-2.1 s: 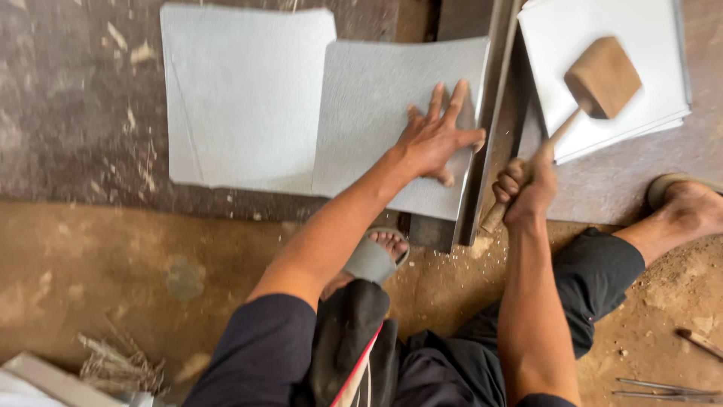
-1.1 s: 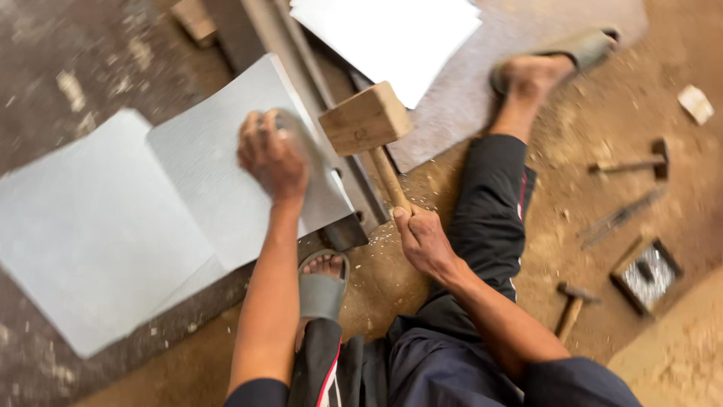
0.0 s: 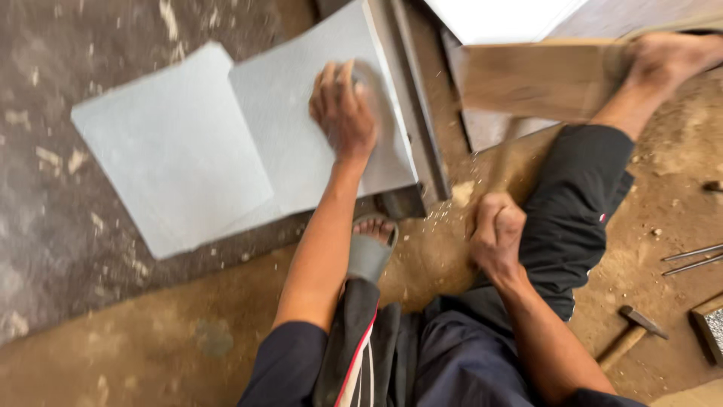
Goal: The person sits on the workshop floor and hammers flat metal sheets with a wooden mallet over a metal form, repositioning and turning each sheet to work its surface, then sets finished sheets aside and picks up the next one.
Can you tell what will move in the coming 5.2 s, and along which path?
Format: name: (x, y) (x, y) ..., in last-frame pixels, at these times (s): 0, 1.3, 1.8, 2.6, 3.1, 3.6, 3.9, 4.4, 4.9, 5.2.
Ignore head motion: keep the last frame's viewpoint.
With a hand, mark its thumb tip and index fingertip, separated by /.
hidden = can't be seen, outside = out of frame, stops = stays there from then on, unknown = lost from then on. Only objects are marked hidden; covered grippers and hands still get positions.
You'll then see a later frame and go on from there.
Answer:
wooden mallet: (522, 113) (493, 137) (504, 153) (512, 72) (477, 44) (507, 146) (496, 159) stops
square metal sheet: (325, 113) (326, 116) (329, 113) (332, 114) (334, 113) (328, 114) (319, 112) (355, 93) (338, 143) (321, 103)
left hand: (356, 87)/(345, 63) (362, 84)/(351, 61) (365, 81)/(354, 56) (357, 85)/(375, 54) (361, 87)/(375, 58) (369, 147)/(370, 142) (339, 208)/(356, 209) (304, 165)/(313, 161) (255, 158)/(260, 171) (254, 145)/(239, 134)
right hand: (477, 192)/(467, 212) (489, 207)/(480, 225) (503, 208)/(487, 232) (494, 140)/(478, 166) (480, 106)/(472, 129) (500, 184)/(500, 199) (419, 155)/(437, 163) (393, 181)/(405, 201) (421, 156)/(431, 178) (400, 120)/(418, 147)

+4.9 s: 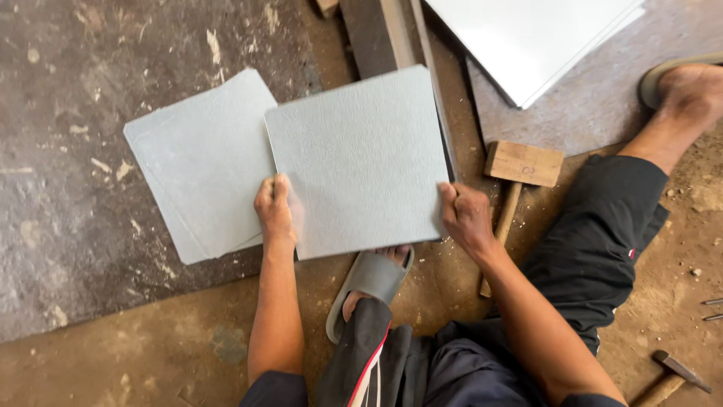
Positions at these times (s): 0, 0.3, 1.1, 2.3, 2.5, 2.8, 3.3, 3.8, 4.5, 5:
wooden mallet: (517, 187) (517, 187) (522, 185) (616, 274) (500, 173) (502, 186) (480, 197) (481, 171) (493, 26) (477, 69)
square metal sheet: (359, 164) (345, 126) (344, 133) (341, 133) (338, 120) (337, 126) (340, 133) (343, 123) (347, 139) (346, 137)
left hand: (280, 176)/(285, 188) (280, 163)/(267, 152) (408, 166)/(417, 116) (406, 158)/(411, 113) (400, 158)/(410, 112) (403, 158)/(415, 105) (405, 158)/(415, 108) (411, 159)/(423, 104) (419, 173)/(434, 116) (419, 171)/(431, 115)
right hand: (440, 181)/(450, 203) (420, 145)/(438, 171) (500, 225)/(511, 234) (512, 283)/(504, 290) (500, 248)/(495, 269) (508, 253)/(496, 278) (508, 248)/(493, 275) (490, 217)/(485, 246) (490, 122)/(480, 152) (484, 150)/(491, 179)

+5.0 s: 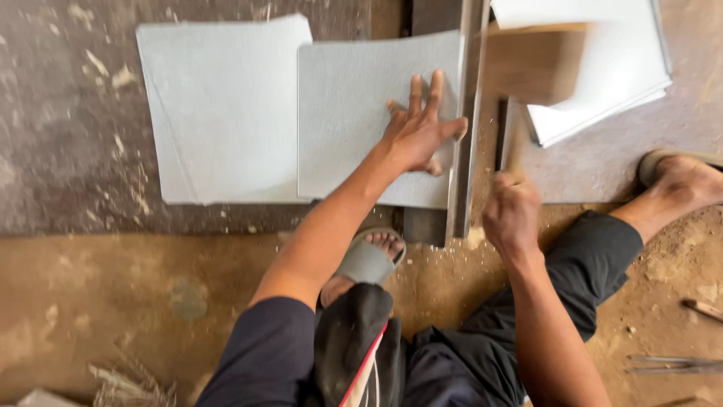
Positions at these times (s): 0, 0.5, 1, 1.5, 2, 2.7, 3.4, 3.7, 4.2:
wooden mallet: (525, 96) (650, 109) (595, 70) (550, 54) (662, 116) (518, 179) (621, 170) (639, 136) (564, 170)
left hand: (436, 174)/(464, 125) (431, 176)/(458, 129) (432, 174)/(461, 125) (432, 172)/(461, 127) (446, 112)/(445, 77) (432, 110)/(433, 78) (431, 111)/(437, 82) stops
right hand: (508, 173)/(503, 202) (522, 165)/(505, 189) (540, 144)/(520, 166) (537, 126)/(517, 155) (541, 188)/(519, 201) (498, 252)/(489, 268) (517, 219)/(497, 235) (524, 186)/(502, 201) (522, 235)/(496, 250)

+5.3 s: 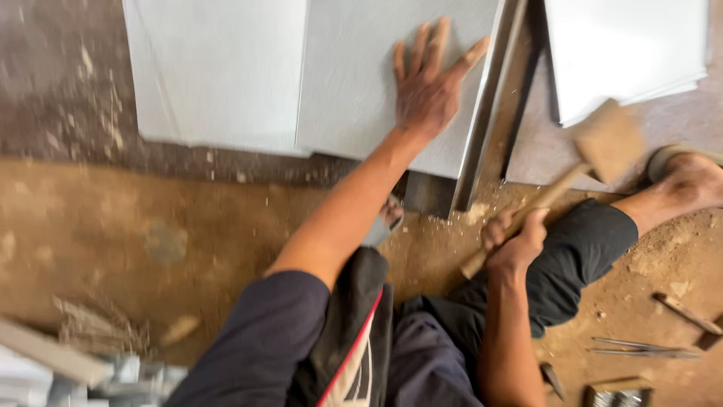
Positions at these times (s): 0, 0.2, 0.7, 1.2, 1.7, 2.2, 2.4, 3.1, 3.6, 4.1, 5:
wooden mallet: (587, 164) (572, 132) (573, 94) (547, 65) (539, 189) stops
square metal sheet: (393, 74) (397, 70) (396, 74) (397, 73) (389, 76) (410, 76) (414, 130) (403, 105) (419, 113) (449, 114) (394, 63)
square metal sheet: hidden hidden hidden hidden hidden hidden hidden (386, 104) (371, 109) (229, 65) (229, 37)
left hand: (447, 69)/(483, 44) (447, 67)/(488, 42) (448, 70)/(485, 42) (447, 70)/(481, 42) (383, 171)/(392, 178) (344, 132)/(342, 115) (345, 97)/(335, 100) (439, 139)/(413, 35) (394, 117)/(381, 43) (210, 113)/(184, 27) (438, 134)/(478, 86)
right hand: (532, 210)/(500, 221) (540, 187)/(511, 203) (546, 155)/(519, 172) (534, 139)/(511, 164) (499, 233)/(519, 228) (520, 217)/(514, 204) (515, 187)/(488, 185) (398, 177)/(407, 118) (462, 172)/(454, 156) (508, 172)/(506, 207) (465, 115)/(461, 149)

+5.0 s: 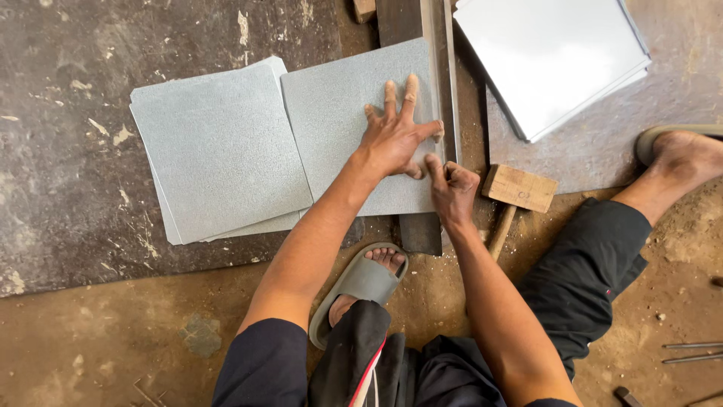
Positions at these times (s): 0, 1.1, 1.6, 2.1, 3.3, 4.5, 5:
wooden mallet: (512, 207) (523, 231) (527, 231) (496, 216) (472, 52) (577, 78) (511, 75)
right hand: (435, 156)/(442, 185) (491, 289)/(485, 303) (494, 287)/(488, 305) (504, 275)/(486, 300) (484, 140)/(486, 171) (515, 132)/(499, 156) (497, 158)/(487, 184)

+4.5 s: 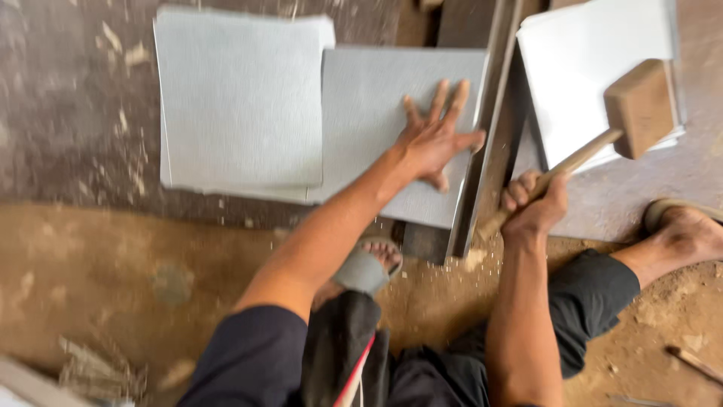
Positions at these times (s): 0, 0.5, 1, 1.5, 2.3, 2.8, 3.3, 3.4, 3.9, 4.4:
wooden mallet: (618, 131) (561, 110) (515, 192) (510, 229) (573, 165) (567, 132) (572, 147) (516, 160) (514, 205) (498, 235)
left hand: (437, 194)/(477, 138) (437, 193)/(478, 124) (436, 191)/(455, 104) (433, 191)/(455, 105) (439, 192)/(461, 105) stops
right hand: (542, 166)/(520, 185) (523, 187)/(505, 210) (499, 260)/(488, 278) (488, 293)/(473, 312) (514, 223)/(496, 235) (525, 188)/(507, 207) (513, 201)/(498, 219) (512, 220)/(494, 235) (512, 261)/(488, 279) (510, 293)/(489, 308)

